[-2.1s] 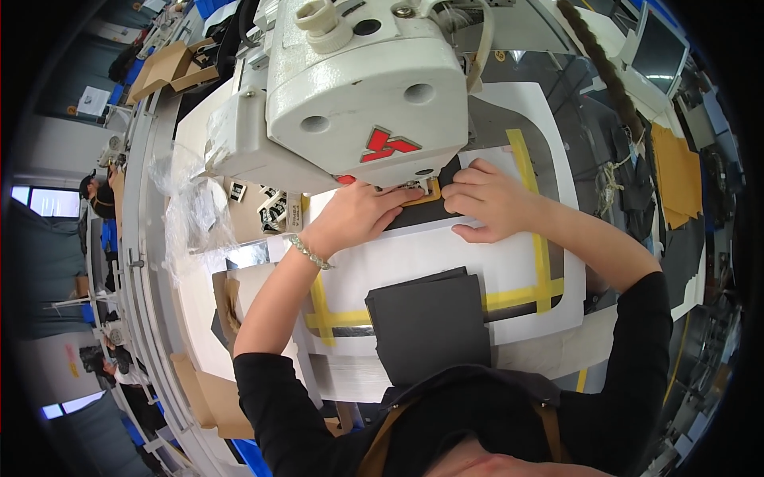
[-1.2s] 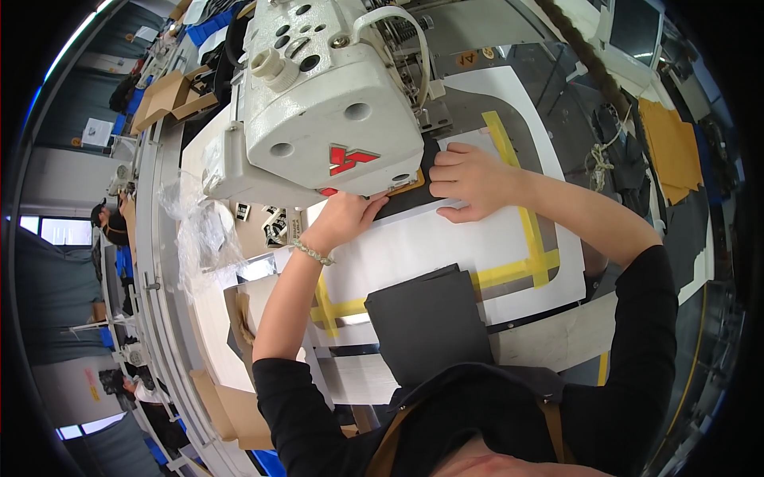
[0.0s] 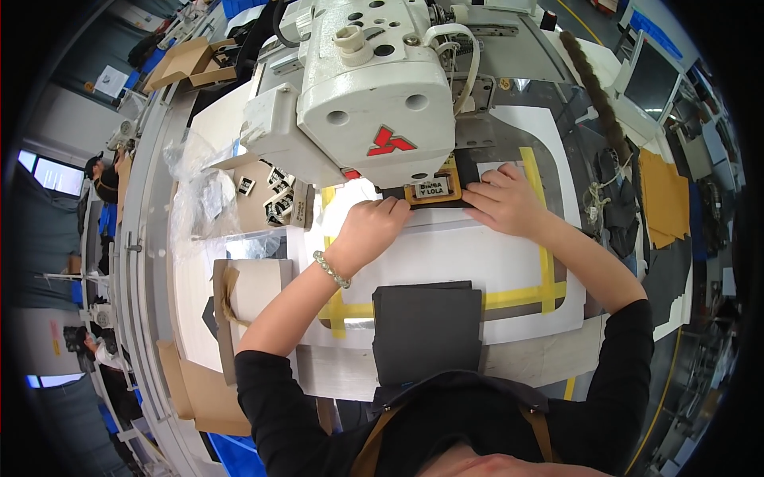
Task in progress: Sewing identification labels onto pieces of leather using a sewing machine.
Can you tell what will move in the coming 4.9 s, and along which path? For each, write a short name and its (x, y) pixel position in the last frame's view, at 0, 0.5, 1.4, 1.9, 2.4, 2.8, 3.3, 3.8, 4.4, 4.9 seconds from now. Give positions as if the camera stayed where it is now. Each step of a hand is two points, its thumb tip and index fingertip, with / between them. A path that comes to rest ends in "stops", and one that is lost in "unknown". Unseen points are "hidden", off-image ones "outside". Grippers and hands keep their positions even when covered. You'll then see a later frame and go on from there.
black leather piece with sewn label: (434, 193) (452, 252) (357, 290) (400, 308) (399, 307) (381, 298) (253, 365) outside hidden hidden
green-black thread snips: hidden (572, 231) (542, 239) (455, 233) (432, 237) (479, 227) (510, 232) (526, 225) (547, 229) (543, 231)
left hand: (395, 219)/(394, 220) (411, 305)/(419, 298) (320, 265)/(333, 274) (413, 351)/(403, 348) (427, 357)/(420, 354) (343, 287)/(348, 283) (224, 382)/(210, 377) outside (216, 340)/(206, 326) (338, 207)/(329, 197)
right hand: (475, 213)/(467, 195) (513, 281)/(497, 278) (543, 243)/(549, 234) (471, 237)/(464, 221) (445, 240)/(441, 230) (486, 233)/(486, 218) (512, 234)/(510, 215) (525, 227)/(523, 209) (545, 228)/(546, 212) (542, 232)/(544, 216)

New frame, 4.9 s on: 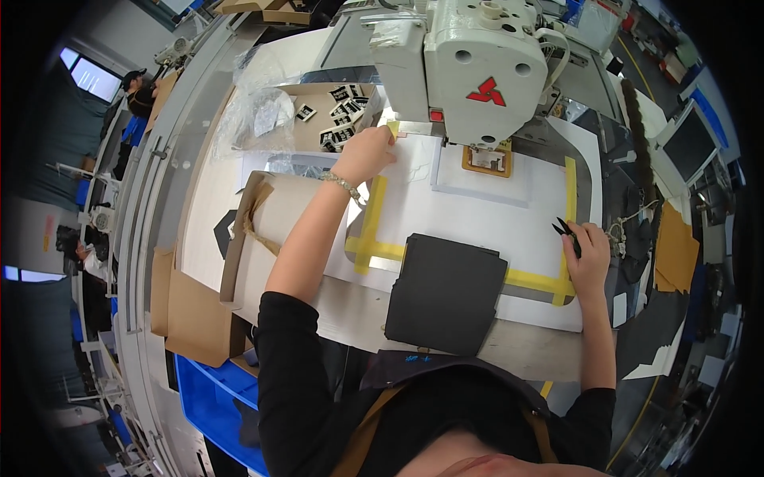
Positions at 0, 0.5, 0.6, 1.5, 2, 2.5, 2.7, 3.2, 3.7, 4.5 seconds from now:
green-black thread snips: (569, 236) (575, 238) (567, 244) (588, 238) stops
small white backing patch: (401, 148) (430, 180) (469, 213) (484, 180) (484, 163) stops
left hand: (392, 159)/(386, 148) (420, 188)/(424, 171) (459, 218)/(468, 194) (471, 212)/(486, 190) (463, 222)/(471, 184) (478, 233)/(484, 183) (475, 231)/(486, 185) (490, 222)/(499, 169) (472, 248)/(494, 220) (472, 276)/(484, 263)
right hand: (567, 238)/(573, 224) (561, 239)/(566, 224) (537, 239)/(538, 225) (499, 217)/(500, 198) (486, 220)/(493, 185) (485, 219)/(493, 185) (485, 217)/(494, 184) (489, 220)/(493, 191) (511, 239)/(509, 220) (504, 311)/(504, 283)

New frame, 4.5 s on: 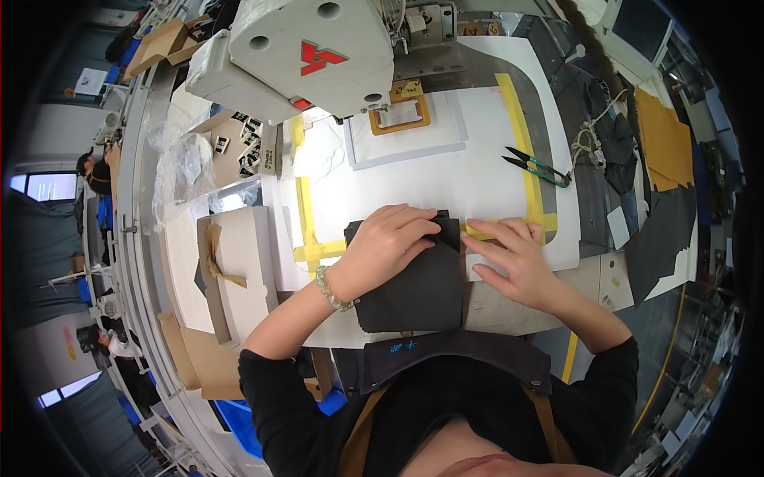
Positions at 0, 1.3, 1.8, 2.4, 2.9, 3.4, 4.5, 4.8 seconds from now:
black leather piece: (408, 274) (485, 180) (479, 134) (434, 129) (446, 129) (407, 123) (402, 123) (399, 124)
left hand: (427, 244)/(435, 226) (432, 219)/(443, 210) (430, 172)/(446, 159) (388, 166)/(400, 151) (406, 168)/(415, 155) (380, 159)/(388, 145) (356, 157)/(361, 152) (355, 166)/(364, 156)
right hand: (479, 269)/(467, 240) (517, 195)/(520, 135) (510, 141)/(507, 87) (462, 124)/(458, 79) (476, 150)/(475, 93) (461, 146)/(445, 113) (463, 144)/(454, 139) (467, 151)/(457, 144)

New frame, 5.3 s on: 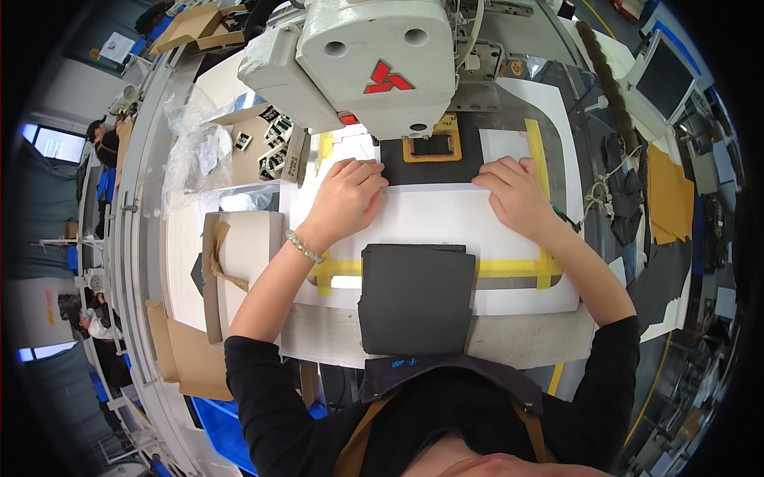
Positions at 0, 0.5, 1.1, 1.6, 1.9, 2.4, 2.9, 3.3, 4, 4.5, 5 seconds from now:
shallow cardboard box lid with tape: (241, 272) (241, 272) (241, 272) (241, 272) (241, 272) (241, 277) (171, 306) (176, 273) stops
left hand: (377, 193)/(381, 185) (383, 184)/(386, 172) (392, 182)/(389, 146) (391, 182)/(388, 148) (379, 181)/(374, 156) (296, 303)/(258, 250) (211, 307)/(208, 284) (188, 280)/(182, 270) outside outside (282, 171)/(273, 160)
right hand: (497, 192)/(481, 185) (482, 182)/(481, 176) (475, 178)/(476, 147) (472, 178)/(474, 148) (473, 178)/(478, 149) (479, 172)/(482, 151) (498, 175)/(494, 152) (498, 173)/(492, 148) (498, 200)/(495, 174) (500, 213)/(500, 186) (488, 221)/(487, 198)

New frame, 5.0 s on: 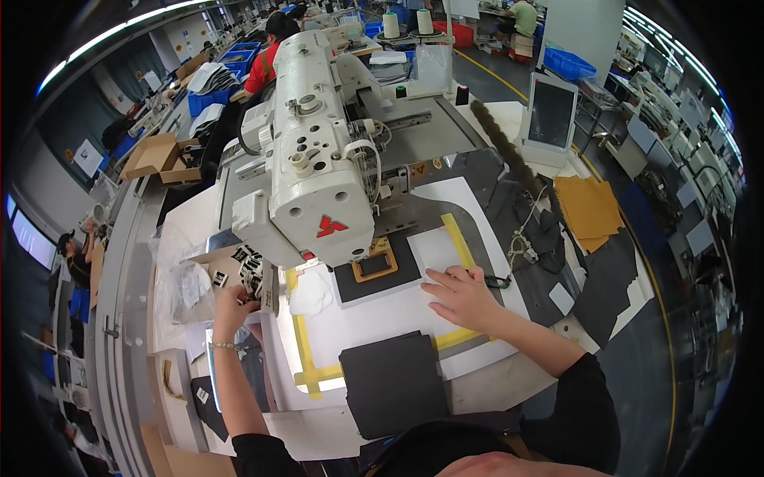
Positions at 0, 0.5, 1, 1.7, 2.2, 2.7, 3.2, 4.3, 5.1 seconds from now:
small BIMBA Y LOLA label: hidden (246, 292) (300, 306) (371, 292) (377, 272) (372, 277) (372, 287) (372, 270) (371, 268)
left hand: (256, 304)/(247, 295) (247, 299)/(242, 285) (300, 323)/(296, 304) (372, 300)/(370, 281) (367, 280)/(368, 273) (365, 286)/(366, 278) (372, 294)/(369, 276) (364, 282)/(369, 277) (366, 290)/(372, 277)
right hand: (434, 307)/(427, 289) (428, 305)/(421, 289) (396, 323)/(385, 312) (380, 295)/(382, 293) (390, 273)/(387, 269) (386, 276)/(383, 270) (380, 297)/(378, 289) (385, 276)/(380, 273) (385, 274)/(379, 268)

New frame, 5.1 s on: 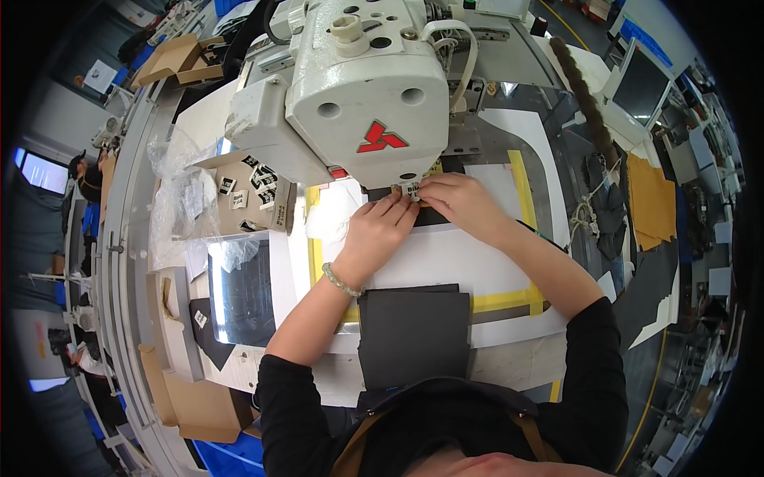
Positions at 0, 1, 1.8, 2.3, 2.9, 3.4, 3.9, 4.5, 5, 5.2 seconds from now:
black leather piece: (427, 213) (427, 213) (427, 213) (427, 213) (427, 213) (427, 213) (414, 199) (415, 200) (395, 219) (396, 219)
small BIMBA Y LOLA label: (413, 192) (403, 192) (410, 188) (409, 190) (411, 191) (411, 190) (408, 178) (422, 177) (395, 194) (398, 193)
left hand: (402, 217)/(413, 204) (402, 216)/(392, 186) (375, 204)/(383, 181) (372, 207)/(384, 182) (372, 206)/(384, 184) (373, 206)/(385, 184) (363, 193)/(367, 183) (368, 192)/(364, 190) (351, 215)/(363, 192) (373, 221)/(391, 199)
right hand: (428, 202)/(423, 194) (419, 234)/(410, 200) (429, 223)/(416, 196) (428, 219)/(414, 198) (429, 219)/(418, 199) (430, 220)/(418, 200) (427, 202)/(418, 183) (448, 211)/(436, 194) (445, 244)/(432, 227) (444, 234)/(436, 221)

